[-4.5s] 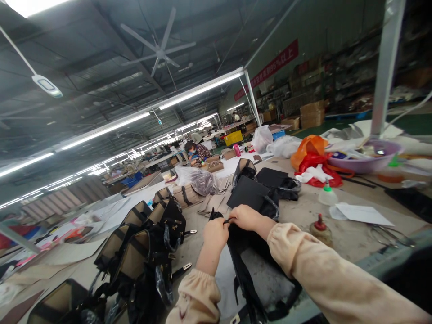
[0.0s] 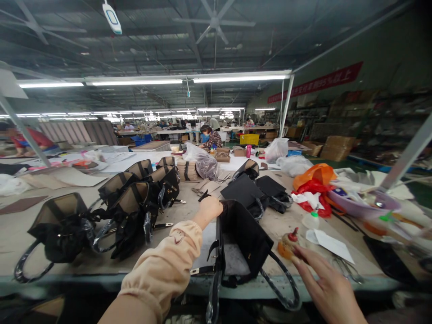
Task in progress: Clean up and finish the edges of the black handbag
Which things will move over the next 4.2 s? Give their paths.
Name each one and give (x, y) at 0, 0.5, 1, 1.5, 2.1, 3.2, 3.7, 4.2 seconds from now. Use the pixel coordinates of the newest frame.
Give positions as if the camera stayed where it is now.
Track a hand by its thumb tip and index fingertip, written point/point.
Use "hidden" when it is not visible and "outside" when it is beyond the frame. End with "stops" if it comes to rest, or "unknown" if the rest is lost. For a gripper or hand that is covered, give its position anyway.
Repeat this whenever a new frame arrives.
black handbag: (240, 245) (238, 244) (238, 237) stops
right hand: (296, 265)/(291, 249) (262, 228)/(265, 238) (233, 196)/(236, 201) (236, 199)/(234, 202) (235, 198)/(237, 203) (237, 197)/(238, 201) (242, 197)/(243, 195) (239, 198)/(241, 202)

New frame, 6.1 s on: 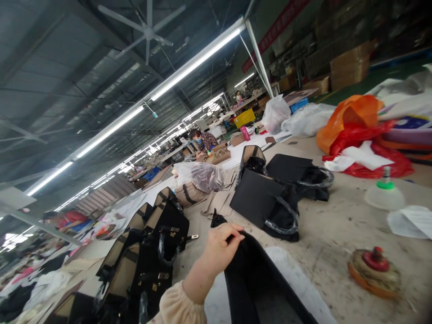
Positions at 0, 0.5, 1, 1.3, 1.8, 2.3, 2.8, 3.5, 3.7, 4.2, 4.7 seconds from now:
black handbag: (260, 286) (246, 316) outside outside outside outside outside outside outside outside outside
left hand: (241, 235)/(242, 238) (225, 219)/(231, 218) unknown

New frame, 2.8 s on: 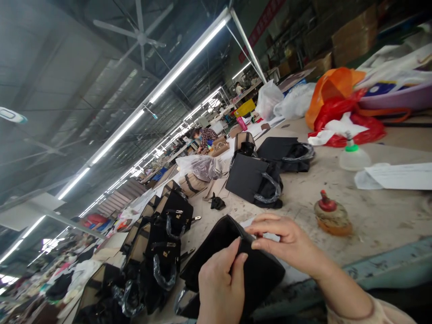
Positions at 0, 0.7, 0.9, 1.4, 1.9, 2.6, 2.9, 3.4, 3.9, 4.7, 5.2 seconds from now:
black handbag: (235, 268) (230, 264) (229, 264) (227, 262) (228, 262) (229, 263) (229, 264) (240, 269) (240, 274) (237, 270) (235, 270)
left hand: (241, 256)/(242, 239) (241, 256)/(244, 241) (241, 256)/(244, 239) (241, 256)/(244, 239) (242, 256)/(245, 240) (241, 256)/(247, 242) (240, 250)/(242, 242) (234, 237)/(239, 246) (233, 231)/(237, 241) (230, 231)/(234, 235) (228, 230)/(228, 247)
right hand: (253, 244)/(245, 233) (245, 233)/(242, 241) (252, 219)/(253, 234) (250, 238)/(242, 242) (250, 235)/(252, 244) (249, 231)/(249, 242) (260, 219)/(262, 233) (254, 235)/(252, 232) (253, 264)/(245, 222) (257, 256)/(240, 223) (254, 255)/(240, 221)

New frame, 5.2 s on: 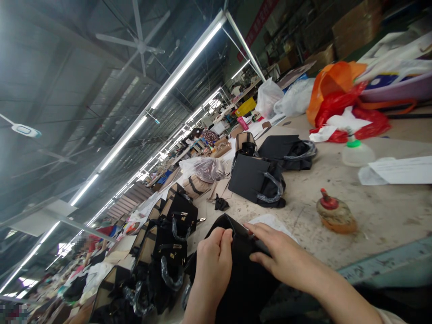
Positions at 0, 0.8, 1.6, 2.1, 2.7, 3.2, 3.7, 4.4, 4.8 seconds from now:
black handbag: (238, 270) (238, 269) (239, 269) (237, 266) (231, 264) (228, 262) (226, 258) stops
left hand: (229, 231)/(230, 247) (231, 233)/(235, 244) (235, 231)/(235, 247) (239, 247)/(241, 244) (243, 247)/(250, 248) (237, 242)/(243, 239) stops
right hand: (256, 255)/(241, 222) (257, 258)/(242, 223) (258, 257)/(242, 223) (252, 237)/(239, 228) (251, 237)/(244, 243) (252, 237)/(252, 249) (245, 232)/(248, 240) (250, 238)/(242, 234) (253, 241)/(245, 236)

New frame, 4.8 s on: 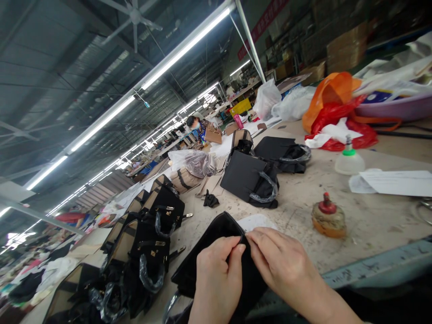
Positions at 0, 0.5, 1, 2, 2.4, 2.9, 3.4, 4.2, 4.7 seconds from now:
black handbag: (224, 265) (225, 263) (225, 264) (225, 265) (226, 266) (224, 266) (222, 272) (228, 290) (219, 295)
left hand: (239, 246)/(245, 241) (239, 245)/(245, 240) (239, 247)/(247, 243) (239, 247)/(243, 241) (239, 247)/(244, 239) (238, 249)/(243, 254) (242, 268)/(235, 239) outside/(204, 287) (203, 318)/(199, 294)
right hand: (255, 245)/(246, 239) (256, 240)/(248, 236) (255, 243)/(248, 246) (255, 229)/(254, 241) (249, 231)/(252, 242) (257, 231)/(259, 244) (278, 219)/(278, 225) (281, 233)/(274, 225) (242, 289)/(231, 250)

